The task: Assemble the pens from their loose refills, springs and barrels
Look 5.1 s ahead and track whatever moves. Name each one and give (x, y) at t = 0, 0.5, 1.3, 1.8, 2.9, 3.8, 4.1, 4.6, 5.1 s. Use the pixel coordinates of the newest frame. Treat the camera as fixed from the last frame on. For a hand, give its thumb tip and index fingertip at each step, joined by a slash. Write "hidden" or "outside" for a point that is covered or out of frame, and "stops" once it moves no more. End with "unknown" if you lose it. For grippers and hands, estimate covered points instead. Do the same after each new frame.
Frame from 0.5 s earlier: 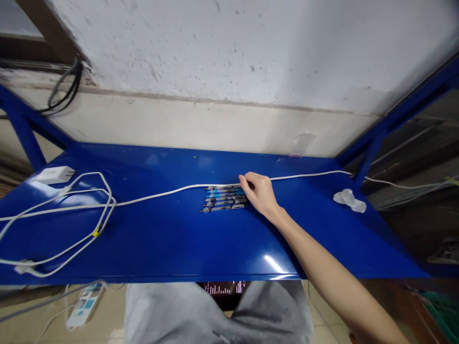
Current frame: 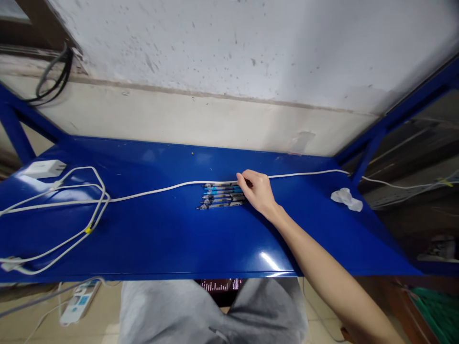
clear pen barrel: (212, 206) (212, 206) (212, 206) (212, 214) (225, 179) stops
right hand: (240, 175)/(249, 189) (237, 177)/(244, 190) (228, 193)/(235, 202) (226, 216)/(232, 212) (238, 178)/(234, 181) (235, 178)/(231, 181) (233, 179)/(230, 182) (231, 182)/(229, 176) (235, 177)/(232, 184)

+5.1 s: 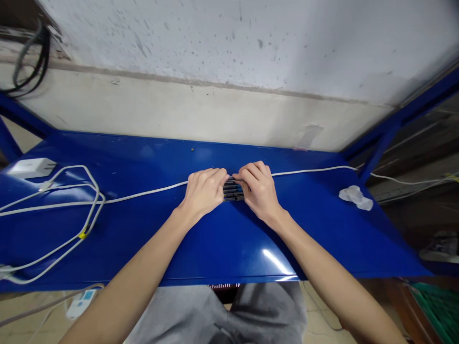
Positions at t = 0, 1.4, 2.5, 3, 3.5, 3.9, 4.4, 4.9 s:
clear pen barrel: (229, 178) (230, 175) (237, 180) (224, 222) (224, 223) (228, 234) (235, 243) (236, 244)
black ink refill: hidden hidden (264, 167) (250, 223) (246, 232) (244, 232) stops
left hand: (223, 177)/(222, 186) (227, 175)/(225, 180) (242, 183)/(247, 182) (234, 196)/(230, 198) (234, 198)/(231, 202) (237, 208)/(233, 214) (236, 213)/(237, 218) (240, 214)/(233, 222)
right hand: (239, 176)/(235, 183) (247, 172)/(243, 175) (280, 152)/(272, 164) (242, 213)/(250, 221) (240, 228)/(247, 234) (244, 226)/(240, 226) (240, 229)/(240, 230) (241, 232)/(238, 233)

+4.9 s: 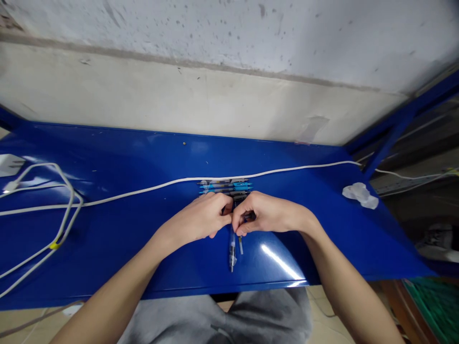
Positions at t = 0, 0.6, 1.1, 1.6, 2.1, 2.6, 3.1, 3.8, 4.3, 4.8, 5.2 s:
clear pen barrel: (232, 251) (231, 251) (231, 245) (230, 240) stops
grey pen grip section: hidden hidden (247, 216) (259, 208) (254, 213) (252, 230) stops
left hand: (237, 217)/(229, 226) (235, 231)/(211, 243) (228, 226)/(218, 239) (241, 213)/(221, 231) (231, 188)/(221, 201) (232, 193)/(227, 200) (236, 194)/(232, 198) (218, 178)/(222, 182) (219, 176)/(220, 178) (222, 170)/(220, 175) (222, 171)/(222, 175)
right hand: (238, 237)/(235, 238) (238, 239)/(237, 236) (234, 236)/(234, 235) (253, 215)/(248, 217) (251, 221)/(249, 217) (245, 204)/(243, 200) (242, 197)/(242, 196) (235, 177)/(241, 194) (231, 185)/(228, 190) (229, 187)/(224, 182) (234, 184)/(226, 185)

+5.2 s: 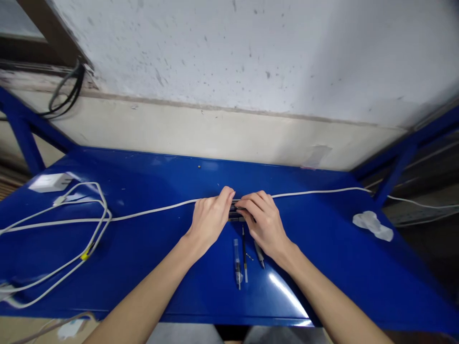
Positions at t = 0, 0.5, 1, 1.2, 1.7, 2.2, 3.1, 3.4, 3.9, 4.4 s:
black ink refill: hidden hidden hidden hidden (239, 185) (240, 187) (245, 190) (253, 200) (257, 201) (257, 202)
grey pen grip section: hidden hidden hidden hidden (278, 202) (259, 224) (261, 222) (265, 217) (264, 219) (263, 243)
left hand: (232, 194)/(232, 197) (232, 196)/(234, 198) (239, 201)/(240, 203) (238, 201)/(239, 205) (214, 188)/(224, 191) (219, 189)/(227, 192) (224, 192)/(230, 197) (235, 201)/(238, 207) (240, 206)/(238, 212) (241, 208)/(240, 214)
right hand: (243, 208)/(236, 208) (242, 209)/(233, 207) (259, 200)/(243, 197) (254, 199)/(247, 198) (257, 197)/(258, 205) (243, 243)/(247, 241) (252, 227)/(246, 233) (260, 220)/(258, 228) (259, 221)/(265, 231) (252, 226)/(248, 222)

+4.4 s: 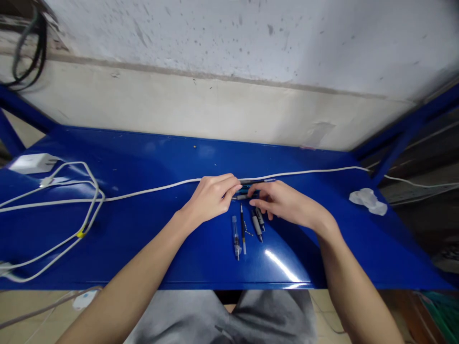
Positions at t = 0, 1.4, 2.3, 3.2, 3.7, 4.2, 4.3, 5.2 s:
clear pen barrel: hidden (219, 228) (226, 237) (228, 231) stops
black ink refill: (255, 181) (238, 229) (242, 234) (238, 230) stops
left hand: (238, 185)/(238, 192) (232, 202)/(234, 201) (237, 206)/(233, 207) (232, 193)/(232, 199) (240, 189)/(238, 185) (216, 188)/(225, 189) (216, 188)/(225, 190) (220, 189)/(228, 191)
right hand: (250, 203)/(246, 200) (236, 210)/(244, 212) (237, 214)/(243, 219) (245, 197)/(244, 195) (250, 178)/(248, 180) (244, 182)/(239, 181) (241, 183)/(237, 182) (240, 183)/(235, 185)

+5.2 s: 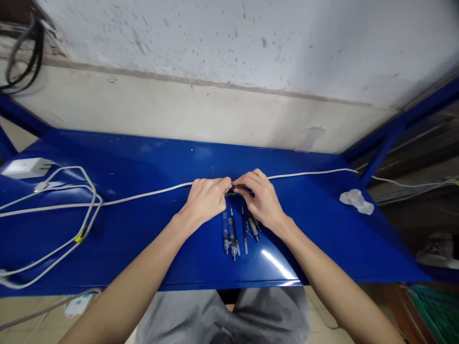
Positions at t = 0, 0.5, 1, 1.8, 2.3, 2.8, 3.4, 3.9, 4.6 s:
grey pen grip section: hidden hidden hidden (266, 180) (252, 213) (254, 211) (258, 211) (261, 187) (267, 217)
left hand: (218, 192)/(226, 193) (216, 191)/(225, 193) (212, 188)/(221, 188) (217, 173)/(219, 180) (218, 174)/(220, 180) (219, 175)/(220, 181) (220, 175)/(220, 183) (221, 175)/(221, 183) (230, 203)/(233, 206)
right hand: (238, 186)/(232, 187) (243, 184)/(237, 188) (251, 183)/(236, 183) (254, 178)/(251, 182) (241, 222)/(235, 226) (241, 227)/(243, 223) (244, 226)/(243, 226) (249, 188)/(250, 198) (249, 186)/(245, 187)

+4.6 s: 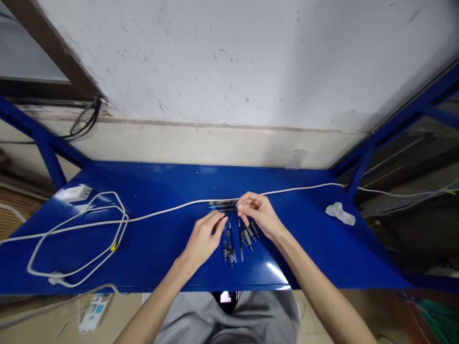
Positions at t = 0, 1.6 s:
right hand: (237, 205)/(237, 205) (272, 241)/(268, 242)

